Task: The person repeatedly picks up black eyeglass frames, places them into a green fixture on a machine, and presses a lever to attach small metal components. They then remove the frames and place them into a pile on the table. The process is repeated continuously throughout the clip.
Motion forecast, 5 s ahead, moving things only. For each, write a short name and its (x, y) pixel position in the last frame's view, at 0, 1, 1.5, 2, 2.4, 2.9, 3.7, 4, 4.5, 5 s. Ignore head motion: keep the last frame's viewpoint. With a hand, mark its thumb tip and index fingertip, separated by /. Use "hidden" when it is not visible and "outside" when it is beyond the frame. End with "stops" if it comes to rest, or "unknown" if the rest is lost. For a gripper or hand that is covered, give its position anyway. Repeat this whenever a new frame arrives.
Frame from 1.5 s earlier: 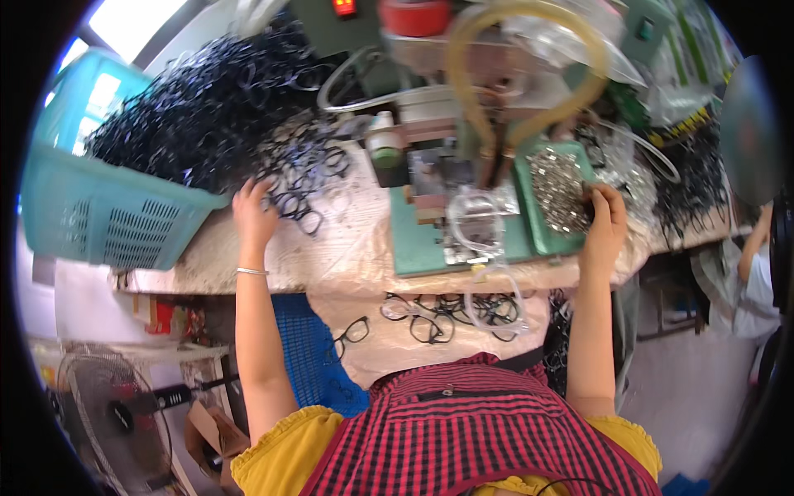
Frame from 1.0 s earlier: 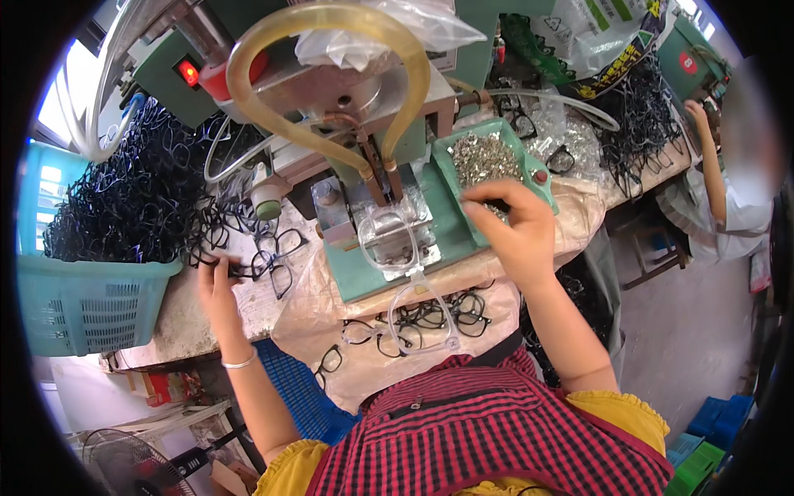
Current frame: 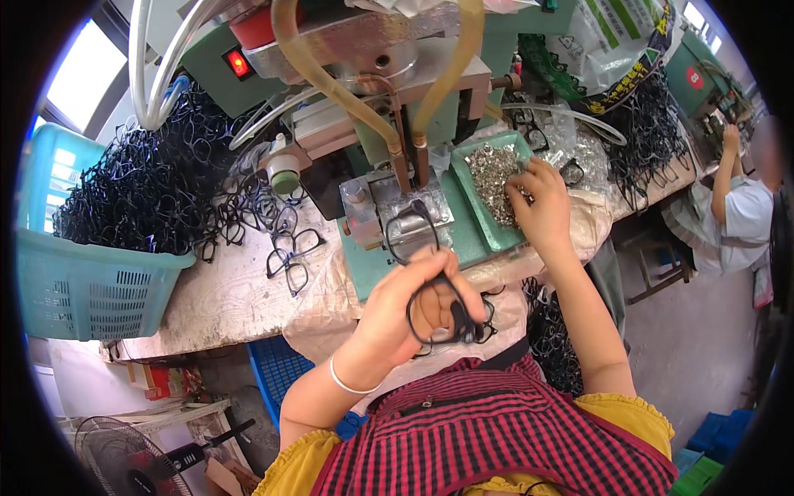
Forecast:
black eyeglass frame: hidden hidden (245, 221) (280, 248) (257, 217) (432, 271) (431, 272) (431, 272) (431, 272) hidden
black eyeglass frame: hidden hidden hidden hidden hidden hidden (227, 254) (265, 279) (296, 266) (280, 232)
left hand: (434, 252)/(449, 272) (296, 242)/(286, 244) (238, 227)/(236, 226) (259, 235)/(270, 236) (251, 221)/(257, 213) (436, 295)/(437, 277) (224, 223)/(219, 222) (255, 257)/(257, 262) (286, 250)/(284, 253) (295, 246)/(297, 224)
right hand: (514, 186)/(517, 176) (516, 164)/(513, 157) (509, 178)/(509, 169) (432, 198)/(442, 165) (445, 227)/(443, 177) (504, 185)/(508, 178) (503, 162)/(504, 152) (571, 225)/(573, 217) (430, 193)/(443, 159) (438, 215)/(437, 169)

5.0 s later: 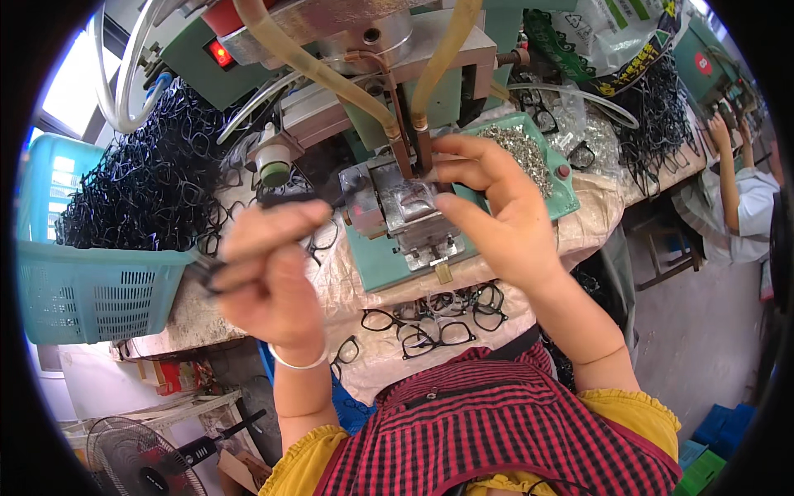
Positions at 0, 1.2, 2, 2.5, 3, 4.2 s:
black eyeglass frame: (270, 229) (440, 261) (440, 261) hidden hidden hidden
black eyeglass frame: hidden (231, 229) (294, 240) (342, 264) (447, 265) (441, 264)
left hand: (286, 244)/(288, 220) (229, 203)/(225, 205) (272, 245)/(274, 237) (362, 270)/(369, 253) (441, 279)/(448, 264) (238, 208)/(237, 204)
right hand: (444, 203)/(441, 154) (498, 147)/(497, 139) (441, 180)/(447, 156) (437, 198)/(436, 150) (489, 169)/(490, 162) (470, 175)/(465, 163)

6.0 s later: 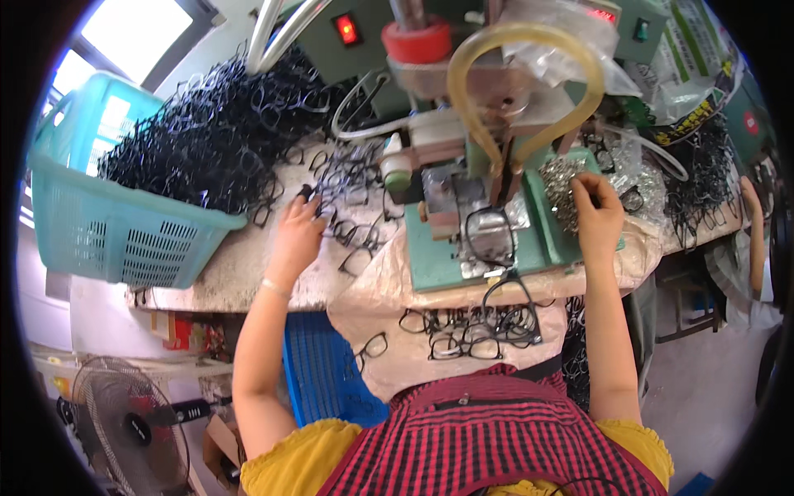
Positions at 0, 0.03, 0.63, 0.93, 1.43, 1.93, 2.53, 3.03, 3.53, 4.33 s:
black eyeglass frame: hidden hidden (347, 179) (348, 213) (519, 266) (517, 272) (511, 273) (511, 273) (511, 273) hidden
black eyeglass frame: hidden hidden hidden hidden hidden hidden hidden (342, 219) (345, 189) (500, 273)
left hand: (320, 230)/(319, 223) (316, 227)/(314, 221) (341, 181)/(331, 184) (312, 190)/(319, 203) (545, 327)/(511, 319) (533, 326)/(517, 313) (376, 200)/(364, 204) (339, 201)/(339, 208) (346, 194)/(351, 185) (497, 290)/(510, 276)
right hand: (580, 186)/(580, 182) (578, 185)/(578, 182) (587, 237)/(584, 225) (521, 197)/(535, 170) (554, 208)/(551, 182) (562, 187)/(563, 180) (587, 183)/(583, 171) (576, 228)/(573, 215) (511, 202)/(526, 164) (549, 166)/(552, 164)

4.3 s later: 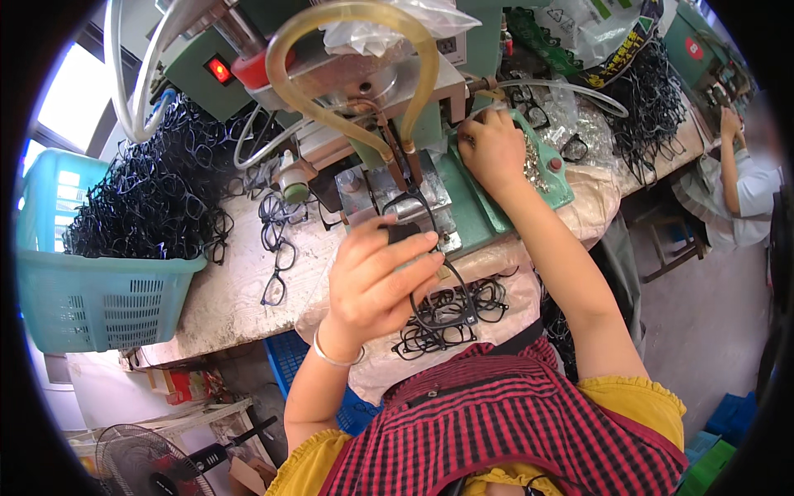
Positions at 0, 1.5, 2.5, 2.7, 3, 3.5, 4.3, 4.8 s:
black eyeglass frame: (278, 272) (295, 251) (252, 261) (237, 256) (242, 222) (249, 191) (346, 256) (429, 256)
left hand: (431, 277)/(437, 260) (303, 262)/(297, 258) (201, 319)/(205, 275) (244, 253)/(251, 227) (248, 245)/(255, 214) (210, 210)/(229, 179) (345, 293)/(344, 272) (436, 273)/(440, 260)
right hand: (468, 138)/(470, 135) (434, 177)/(442, 144) (486, 158)/(489, 145) (502, 168)/(506, 162) (517, 170)/(517, 164) (409, 189)/(425, 141) (395, 197)/(401, 178) (484, 176)/(483, 166)

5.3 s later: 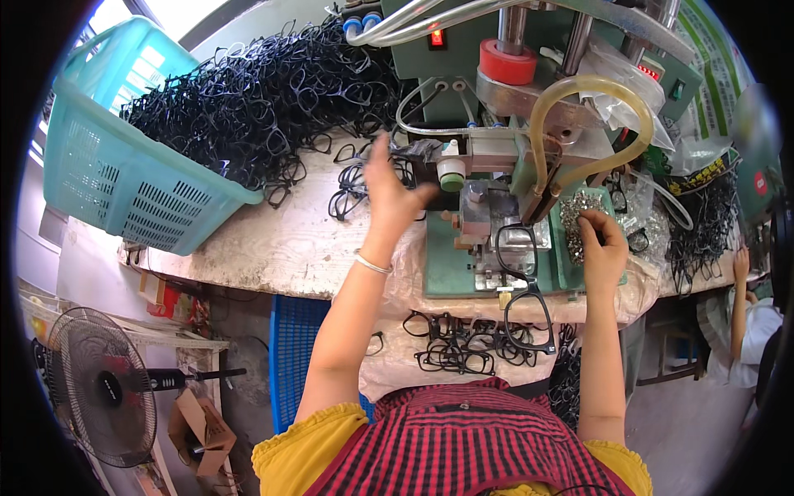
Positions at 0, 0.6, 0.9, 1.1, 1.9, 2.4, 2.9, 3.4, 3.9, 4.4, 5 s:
black eyeglass frame: hidden (336, 200) (354, 181) (371, 196) (520, 274) (529, 289) (529, 289) (529, 289) hidden hidden hidden
black eyeglass frame: hidden hidden hidden hidden hidden hidden hidden (340, 178) (421, 158) (529, 283) (531, 288)
left hand: (419, 183)/(379, 140) (363, 192)/(357, 188) (354, 184)/(349, 187) (354, 198)/(360, 192) (509, 300)/(530, 291) (528, 465)/(527, 471) (356, 181)/(357, 172) (333, 163)/(342, 169) (409, 175)/(416, 161) (523, 305)/(532, 293) (490, 310)/(502, 298)
right hand: (585, 223)/(585, 215) (605, 260)/(606, 253) (553, 215)/(565, 195) (539, 220)/(557, 194) (585, 240)/(591, 232) (594, 226)/(593, 217) (583, 223)/(585, 214) (552, 221)/(559, 200) (534, 223)/(549, 191) (595, 258)/(602, 254) (601, 219)/(601, 210)

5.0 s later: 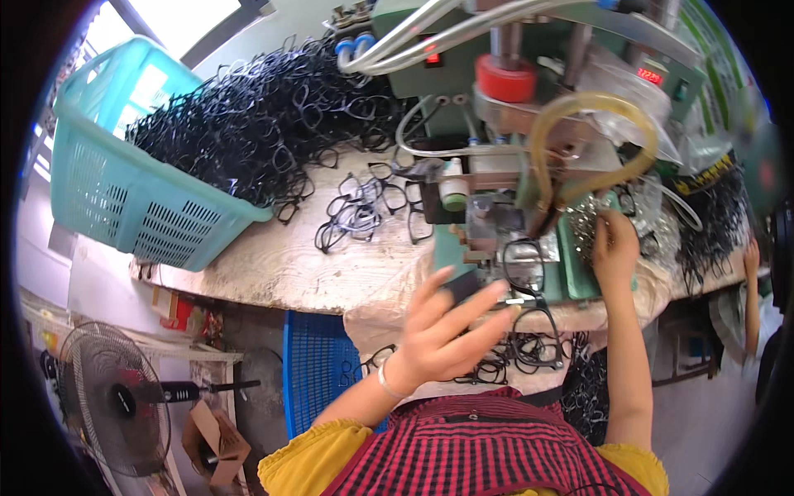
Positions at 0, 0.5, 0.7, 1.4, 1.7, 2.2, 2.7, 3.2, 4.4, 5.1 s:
black eyeglass frame: hidden hidden (319, 228) (376, 237) (392, 179) (527, 300) (529, 300) (529, 300) hidden hidden
black eyeglass frame: hidden hidden hidden hidden hidden hidden hidden (363, 207) (421, 217) (507, 302)
left hand: (494, 323)/(505, 311) (324, 199)/(313, 211) (318, 225)/(312, 231) (364, 234)/(369, 226) (391, 199)/(401, 173) (523, 314)/(540, 305) (418, 309)/(424, 293) (356, 202)/(365, 191) (417, 239)/(432, 221) (499, 324)/(506, 301)
right hand: (604, 222)/(604, 213) (591, 224)/(592, 217) (626, 277)/(629, 269) (542, 228)/(555, 210) (534, 231)/(549, 196) (597, 245)/(602, 231) (595, 239)/(600, 232) (593, 227)/(595, 220) (539, 248)/(553, 206) (572, 228)/(575, 221)

